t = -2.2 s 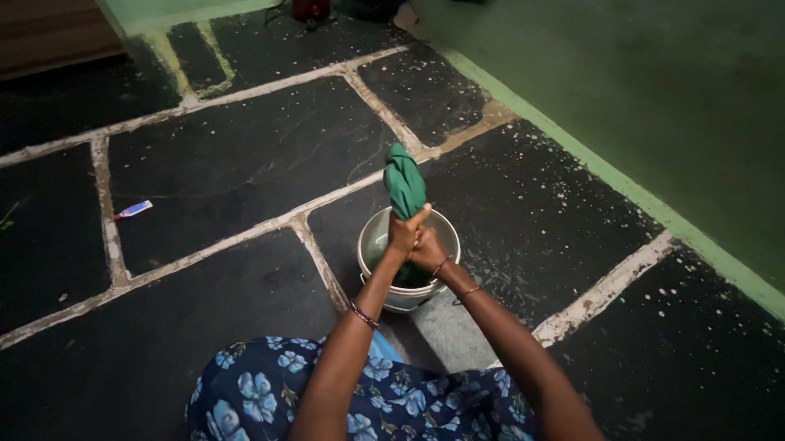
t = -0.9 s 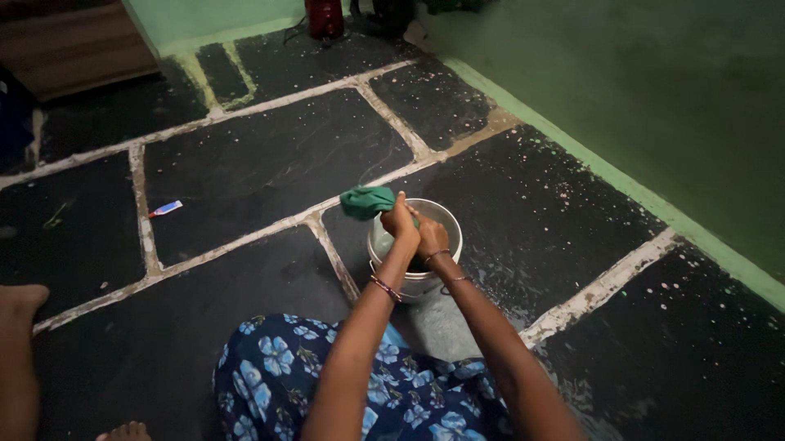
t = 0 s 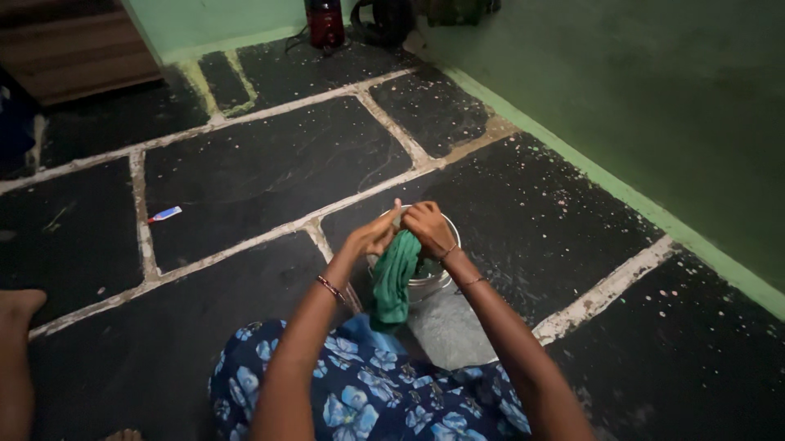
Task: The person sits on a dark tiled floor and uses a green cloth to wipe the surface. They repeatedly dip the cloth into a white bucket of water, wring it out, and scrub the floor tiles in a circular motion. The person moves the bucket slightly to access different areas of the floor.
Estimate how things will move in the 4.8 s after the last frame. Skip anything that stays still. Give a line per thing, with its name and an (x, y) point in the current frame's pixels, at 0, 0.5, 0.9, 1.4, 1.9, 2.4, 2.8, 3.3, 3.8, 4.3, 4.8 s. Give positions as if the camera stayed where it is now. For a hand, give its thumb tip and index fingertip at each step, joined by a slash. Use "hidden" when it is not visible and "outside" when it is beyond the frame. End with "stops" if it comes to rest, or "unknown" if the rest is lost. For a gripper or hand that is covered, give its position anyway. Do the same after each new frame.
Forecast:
green cloth: (396, 267) (396, 262) (415, 271) (393, 257) (396, 244) (399, 247) (402, 250) (402, 254) (400, 249) (398, 248) (396, 258)
left hand: (396, 200)/(405, 232) (395, 201)/(412, 216) (419, 241)/(422, 237) (399, 237)/(403, 231) (392, 222)/(404, 211) (390, 223)/(390, 222) (405, 231)/(406, 223) (423, 241)/(424, 232) (414, 236)/(418, 233) (411, 230)/(416, 235) (413, 244)/(415, 246)
right hand: (408, 233)/(405, 223) (398, 248)/(399, 208) (426, 263)/(401, 205) (426, 249)/(411, 195) (414, 258)/(406, 232) (427, 221)/(428, 215) (430, 217)/(424, 208) (430, 207)/(410, 212) (433, 205)/(419, 211) (442, 195)/(419, 192) (432, 208)/(416, 206)

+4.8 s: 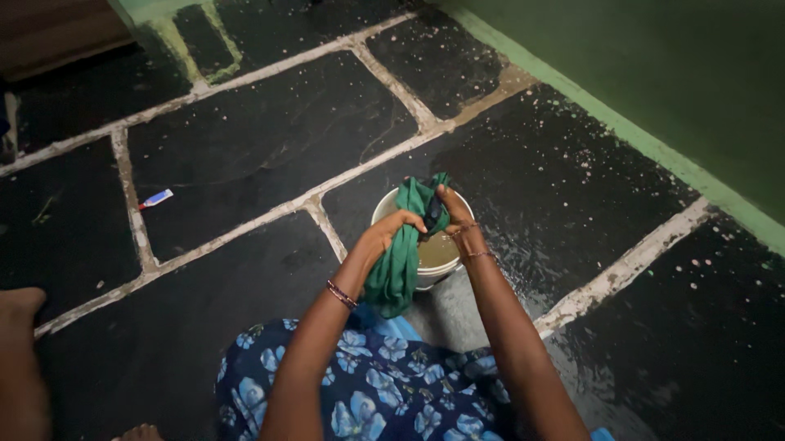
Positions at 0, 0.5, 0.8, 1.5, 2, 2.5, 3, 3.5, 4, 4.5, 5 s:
green cloth: (404, 243) (407, 251) (412, 257) (416, 256) (410, 240) (414, 250) (415, 255) (419, 258) stops
left hand: (421, 228)/(423, 228) (432, 238)/(434, 231) (434, 240)/(426, 228) (435, 235)/(416, 223) (428, 230)/(430, 222) (436, 237)/(430, 224) (435, 235)/(420, 227) (436, 233)/(423, 227) (438, 236)/(423, 229) (431, 236)/(422, 229) (439, 235)/(425, 226)
right hand: (442, 187)/(423, 183) (422, 194)/(422, 191) (420, 199)/(419, 196) (422, 194)/(425, 195) (449, 177)/(421, 175) (425, 195)/(423, 182) (426, 192)/(422, 192) (434, 192)/(439, 200) (444, 184)/(442, 198) stops

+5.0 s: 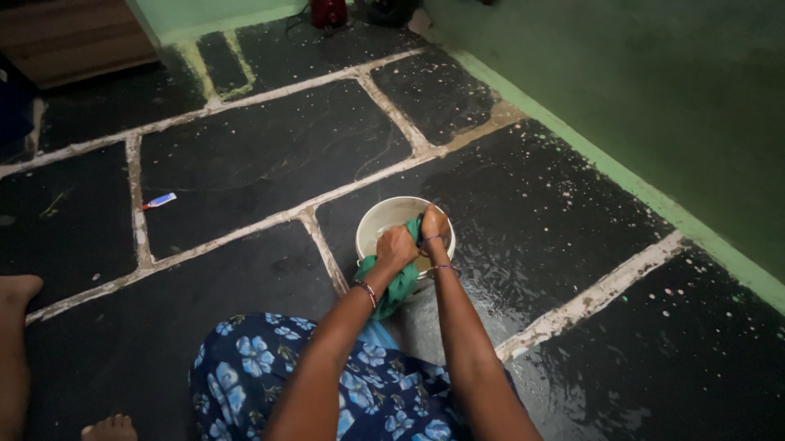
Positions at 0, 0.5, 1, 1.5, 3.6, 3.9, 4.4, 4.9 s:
green cloth: (402, 272) (401, 267) (408, 253) (428, 219) hidden (453, 116) (466, 126) (488, 119)
white plastic bucket: (405, 246) (405, 246) (405, 246) (405, 246) (405, 246) (412, 242) (408, 225) (446, 226)
left hand: (421, 248)/(408, 239) (423, 245)/(408, 230) (416, 239)/(402, 210) (429, 226)/(407, 193) unknown
right hand: (431, 199)/(431, 213) (432, 197)/(427, 206) (444, 202)/(434, 199) (469, 201)/(447, 188) (421, 197)/(425, 197) (412, 238)/(401, 234) (431, 234)/(423, 231) (488, 241)/(489, 233)

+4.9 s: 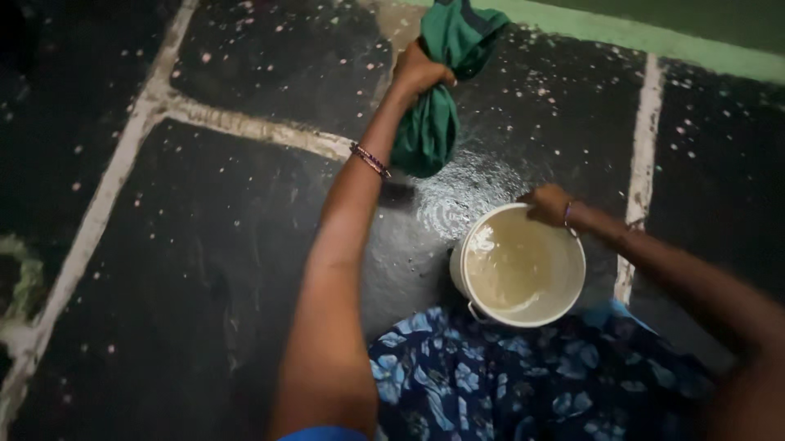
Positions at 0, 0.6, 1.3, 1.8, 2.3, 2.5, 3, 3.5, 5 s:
green cloth: (442, 86) (467, 79) (323, 83) (336, 13) outside outside outside (351, 34) (403, 59)
white plastic bucket: (518, 265) (521, 233) stops
left hand: (450, 79)/(432, 42) (483, 62)/(454, 46) (328, 51)/(305, 27) outside outside outside outside outside (395, 53)/(391, 30)
right hand: (527, 217)/(515, 204) (530, 166)/(523, 149) (337, 53)/(329, 35) outside outside outside outside (424, 71)/(427, 55) (392, 46)/(403, 32)

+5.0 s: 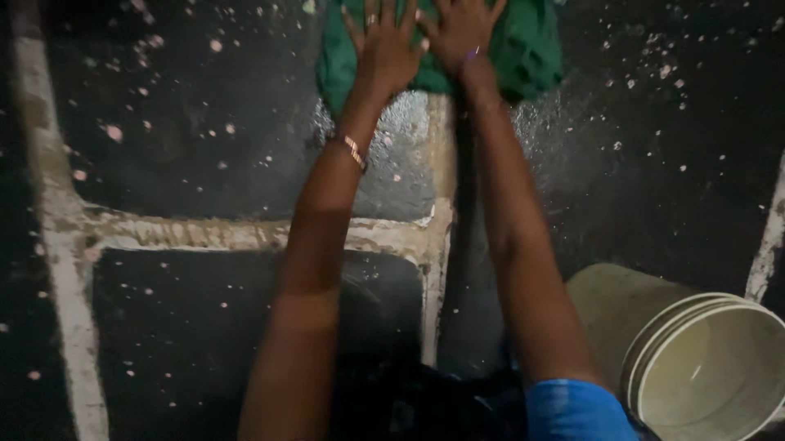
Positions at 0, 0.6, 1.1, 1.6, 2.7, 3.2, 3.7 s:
green cloth: (439, 47) (476, 105) (505, 152) (494, 215) (307, 165) (323, 95) hidden

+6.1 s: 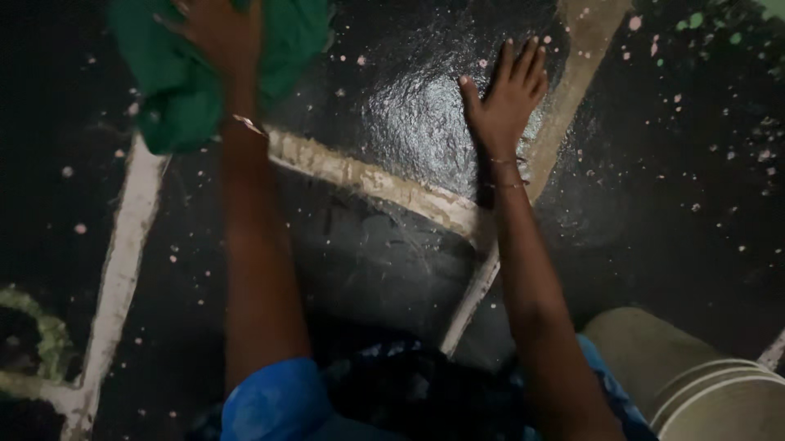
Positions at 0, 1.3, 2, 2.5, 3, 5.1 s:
green cloth: hidden (459, 236) (443, 133) (461, 124) (478, 115) (474, 70)
right hand: (463, 76)/(511, 41) (571, 252)/(563, 256) (430, 116)/(435, 78) unknown

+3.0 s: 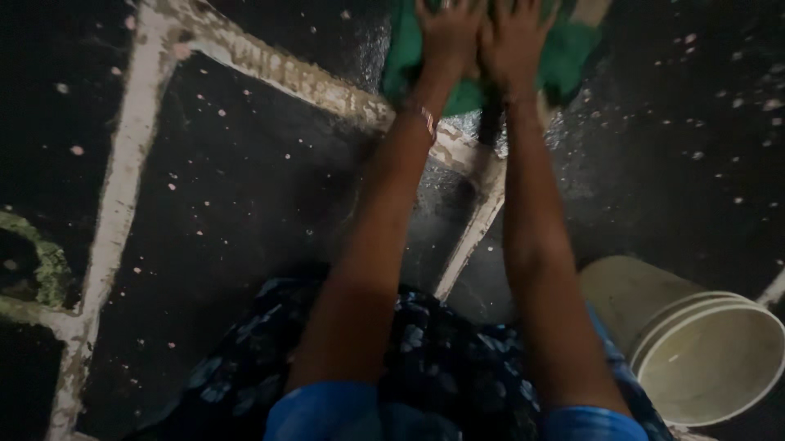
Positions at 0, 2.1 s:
green cloth: (486, 51) (485, 7)
left hand: (479, 84)/outside (474, 15)/outside

